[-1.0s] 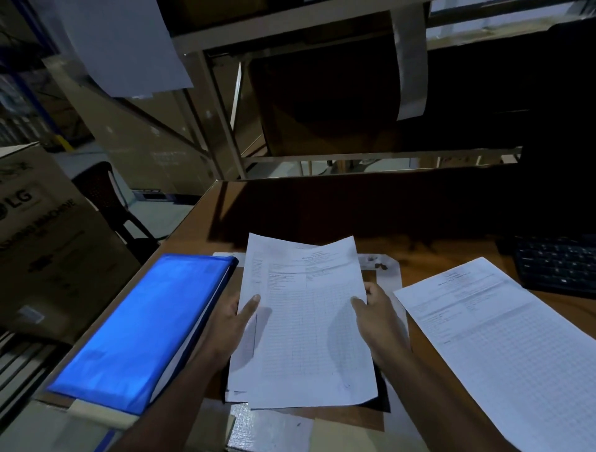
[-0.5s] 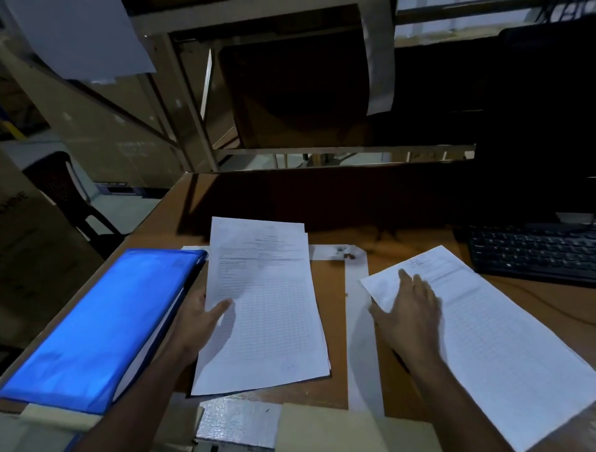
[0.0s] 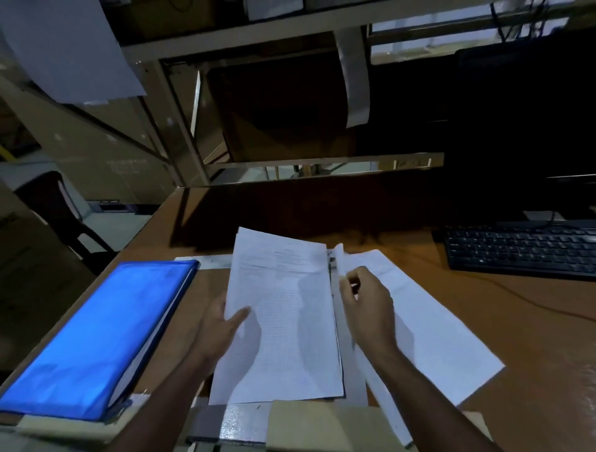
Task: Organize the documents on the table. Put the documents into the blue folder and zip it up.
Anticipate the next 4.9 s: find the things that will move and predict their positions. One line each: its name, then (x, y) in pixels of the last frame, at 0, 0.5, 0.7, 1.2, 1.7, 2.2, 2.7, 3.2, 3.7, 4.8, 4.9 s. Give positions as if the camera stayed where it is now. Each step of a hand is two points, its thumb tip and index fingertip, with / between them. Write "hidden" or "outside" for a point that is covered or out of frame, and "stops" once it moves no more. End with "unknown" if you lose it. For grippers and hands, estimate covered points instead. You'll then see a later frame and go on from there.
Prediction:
blue zip folder: (107, 334) (107, 334) (107, 334) (107, 334) (107, 334) (107, 334) (107, 334) (94, 331) (85, 327) (96, 339) (96, 338)
stack of printed forms: (280, 317) (276, 324) (284, 322) (286, 255) (269, 252) (257, 256) (252, 320) (223, 344) (188, 325) (163, 338) (163, 342)
white printed form sheets: (414, 331) (320, 309) (302, 317) (285, 254) (265, 251) (249, 255) (245, 320) (213, 345) (175, 326) (146, 340) (146, 343)
left hand: (249, 303)/(250, 292) (269, 291)/(266, 287) (277, 298)/(272, 284) (252, 245)/(241, 239) (236, 240)/(227, 236) (220, 251)/(219, 254) (159, 347)/(139, 329) (96, 354)/(110, 336) (99, 373)/(108, 324) (127, 356)/(125, 330) (126, 350)/(132, 338)
right hand: (344, 275)/(345, 284) (330, 305)/(334, 287) (304, 322)/(311, 308) (324, 244)/(325, 238) (311, 241)/(315, 235) (294, 252)/(285, 245) (278, 292)/(270, 295) (244, 315)/(236, 321) (221, 298)/(217, 301) (166, 321)/(162, 332) (168, 321)/(162, 331)

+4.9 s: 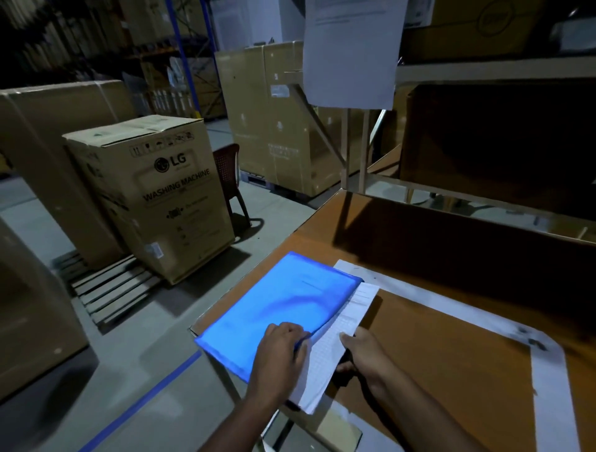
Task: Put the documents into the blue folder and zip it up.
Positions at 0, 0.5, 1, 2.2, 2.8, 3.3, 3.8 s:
blue zip folder: (280, 310) (285, 312) (285, 310) (294, 306) (300, 310) (307, 311) (352, 329)
left hand: (305, 335)/(309, 326) (304, 335)/(312, 328) (301, 346)/(299, 325) (286, 390)/(282, 377) (268, 381)/(263, 378) (281, 379)/(277, 378) (337, 351)/(332, 328)
right hand: (343, 326)/(332, 331) (320, 329)/(315, 328) (322, 336)/(328, 328) (294, 381)/(291, 378) (358, 331)/(353, 327) (395, 297)/(406, 292) (392, 352)/(410, 332)

